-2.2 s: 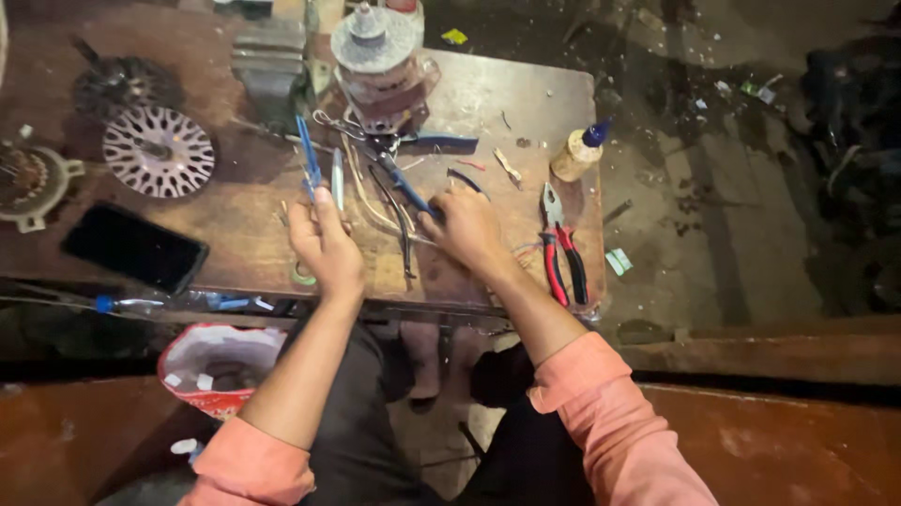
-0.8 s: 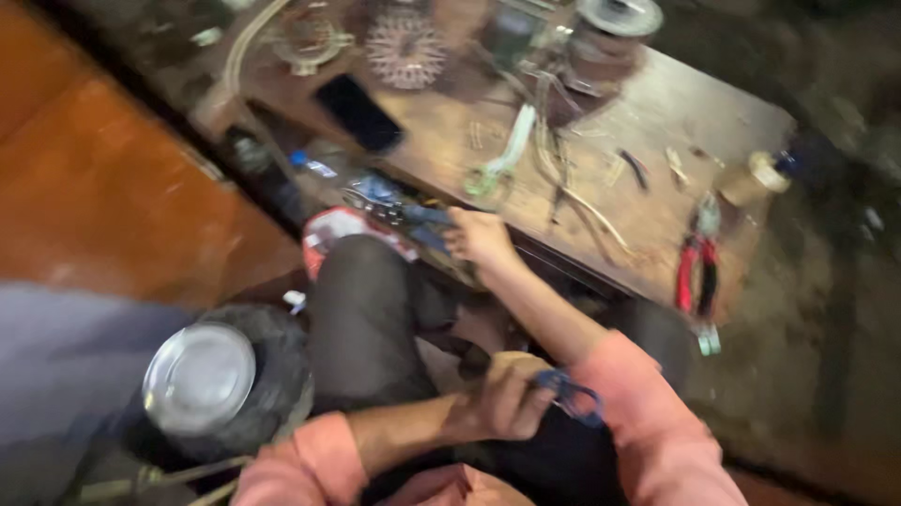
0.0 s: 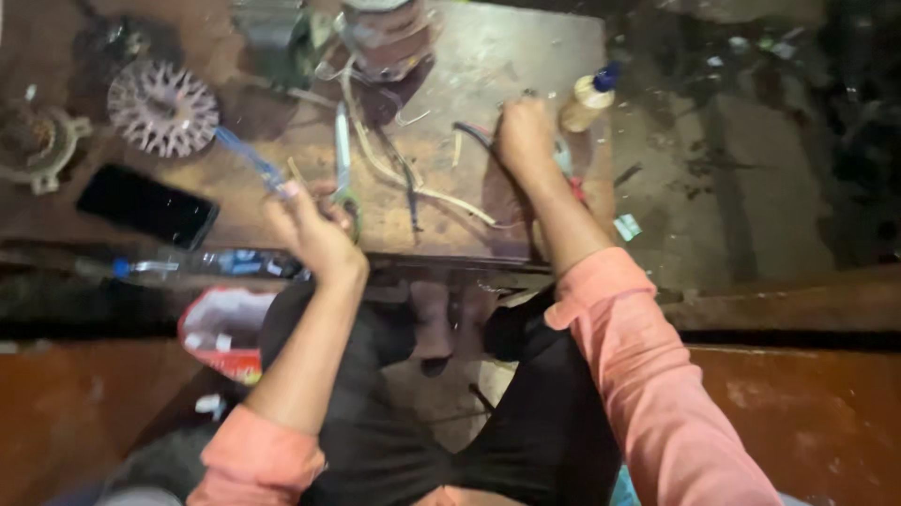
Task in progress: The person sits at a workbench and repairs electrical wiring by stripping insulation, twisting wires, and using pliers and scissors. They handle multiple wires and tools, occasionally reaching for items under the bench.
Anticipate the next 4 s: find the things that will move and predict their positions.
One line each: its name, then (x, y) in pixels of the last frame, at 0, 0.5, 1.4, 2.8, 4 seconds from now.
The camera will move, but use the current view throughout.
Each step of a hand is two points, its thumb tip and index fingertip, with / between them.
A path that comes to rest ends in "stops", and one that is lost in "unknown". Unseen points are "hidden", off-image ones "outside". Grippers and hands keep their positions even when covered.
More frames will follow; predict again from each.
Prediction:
blue scissors: (259, 163) (303, 164) (348, 137) hidden hidden
long black wire piece: (407, 176) (407, 176) (327, 158) hidden hidden
left hand: (286, 180)/(297, 185) (334, 189)/(323, 188) (352, 176)/(359, 165) (389, 251)/(404, 234) (503, 196)/(493, 163)
right hand: (505, 108)/(502, 101) (495, 125)/(492, 116) (353, 202)/(344, 133) (424, 317)/(452, 250) (773, 471)/(765, 479)

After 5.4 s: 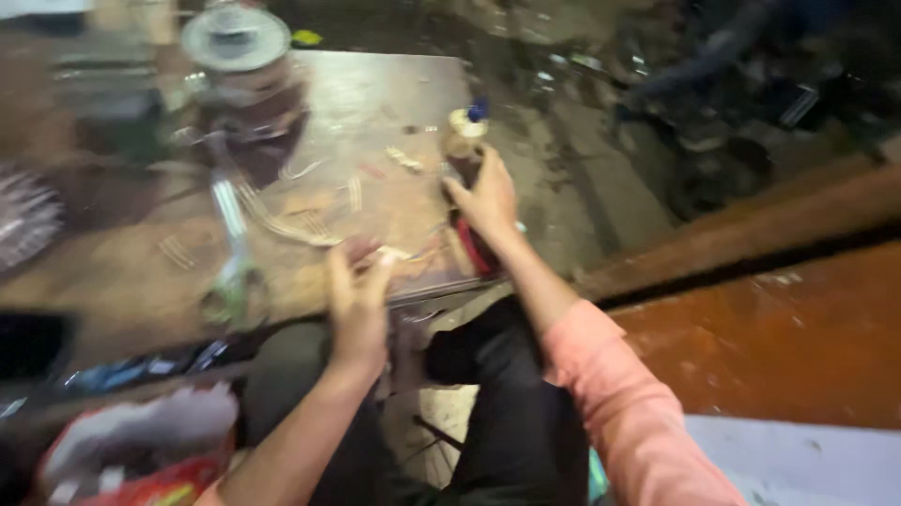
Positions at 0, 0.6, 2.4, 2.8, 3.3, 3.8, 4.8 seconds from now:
small cream-wrapped wire piece: (405, 160) (405, 160) (405, 160) (405, 160) (405, 160) (396, 165) (373, 176)
left hand: (382, 262)/(366, 241) (366, 275)/(350, 256) unknown
right hand: (444, 178)/(480, 141) (444, 133)/(507, 105) (405, 212)/(407, 160) (443, 207)/(455, 178) (402, 208)/(398, 171) (380, 180)/(377, 153) (378, 212)/(378, 197)

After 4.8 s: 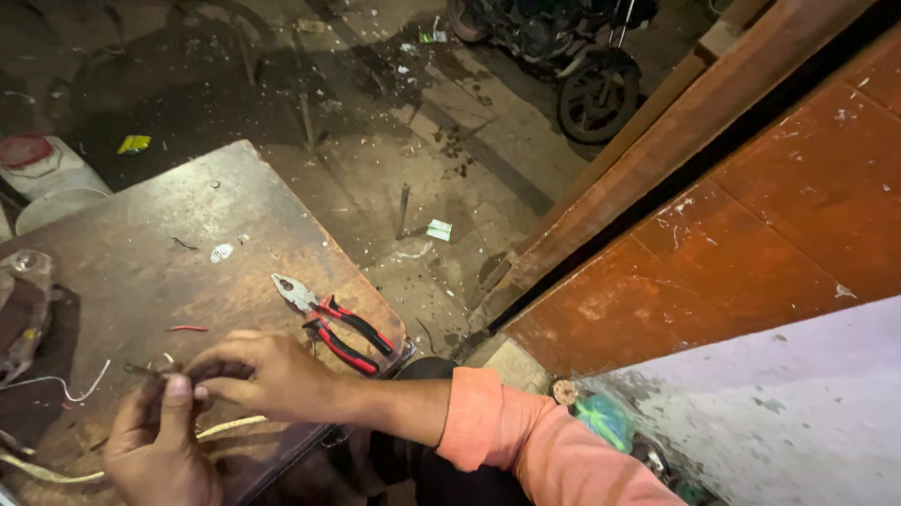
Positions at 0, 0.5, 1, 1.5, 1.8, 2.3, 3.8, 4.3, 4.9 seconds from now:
small cream-wrapped wire piece: (162, 370) (209, 364) (203, 381) (212, 351) (236, 330) hidden (211, 389) (188, 390) (213, 375)
left hand: (177, 384)/(174, 376) (204, 389)/(210, 377) (191, 396)/(207, 382) (224, 354)/(222, 341) (241, 355)/(245, 347) (207, 386)/(185, 367) (213, 386)/(215, 366) (196, 378)/(196, 362) (175, 361)/(203, 347)
right hand: (205, 393)/(200, 372) (232, 346)/(209, 332) (216, 396)/(195, 365) (257, 344)/(240, 336) (261, 324)/(275, 346) (258, 394)/(228, 362) (279, 131)/(302, 136) (245, 379)/(244, 313) outside

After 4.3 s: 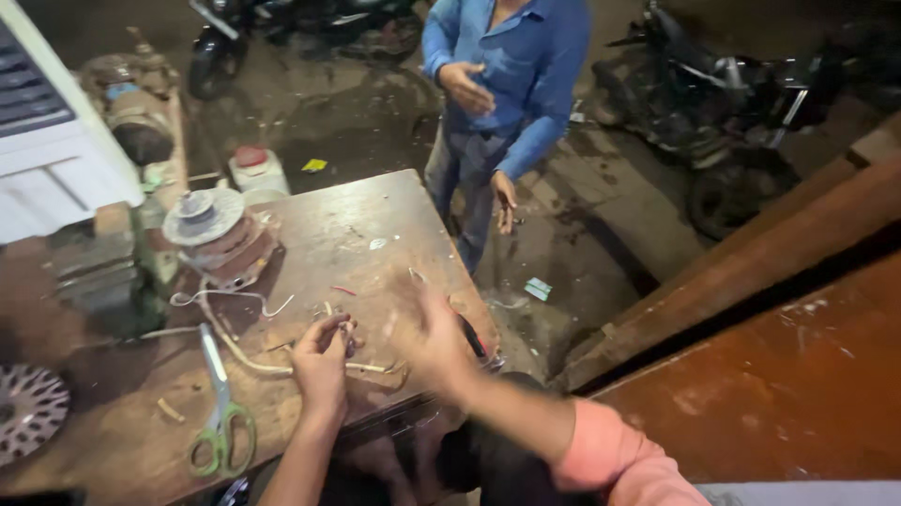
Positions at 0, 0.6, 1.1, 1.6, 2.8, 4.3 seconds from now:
small cream-wrapped wire piece: (345, 329) (365, 321) (382, 313) (371, 308) (311, 323) (320, 331)
left hand: (347, 327)/(349, 315) (346, 304)/(360, 304) (390, 324)/(380, 300) (381, 315)/(371, 296) (323, 335)/(294, 310) (319, 347)/(320, 349)
right hand: (393, 324)/(402, 281) (346, 474)/(302, 363) outside (301, 394)/(225, 395) (315, 316)/(310, 313) (325, 305)/(321, 301)

